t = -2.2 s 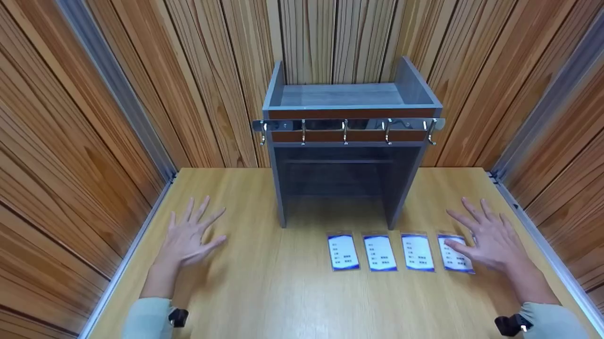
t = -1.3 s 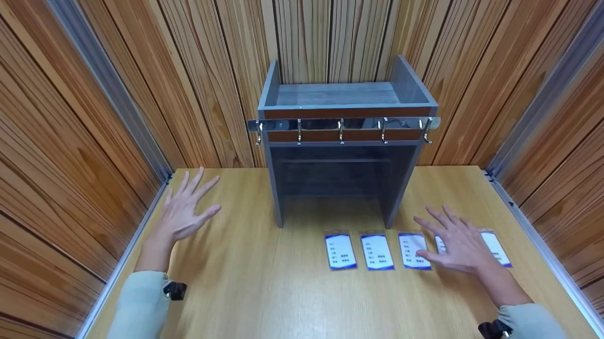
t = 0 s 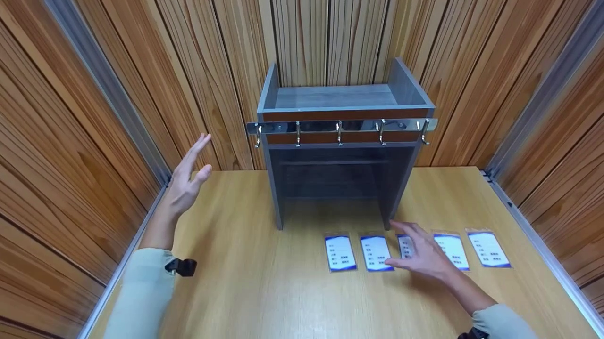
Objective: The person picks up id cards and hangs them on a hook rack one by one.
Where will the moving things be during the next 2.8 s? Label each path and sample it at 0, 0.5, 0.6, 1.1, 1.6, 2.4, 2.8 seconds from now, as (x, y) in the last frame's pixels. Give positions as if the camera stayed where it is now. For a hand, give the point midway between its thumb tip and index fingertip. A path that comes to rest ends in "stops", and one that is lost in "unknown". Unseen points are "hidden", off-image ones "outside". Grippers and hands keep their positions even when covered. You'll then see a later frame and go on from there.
left hand: (215, 152) (219, 141) (222, 139) (237, 130) (251, 121) (267, 113) (269, 115)
right hand: (391, 242) (368, 253) (366, 252) (356, 249) (345, 254) (336, 254) (337, 252)

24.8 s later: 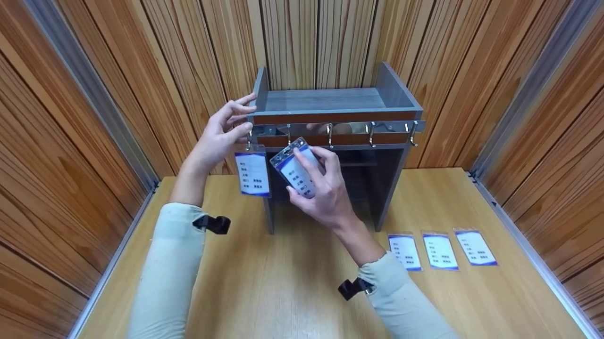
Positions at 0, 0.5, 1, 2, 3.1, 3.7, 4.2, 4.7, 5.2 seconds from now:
right hand: (296, 171) (295, 169) (295, 168) (291, 167) (292, 165) (293, 167) (296, 173) (303, 183) (310, 194)

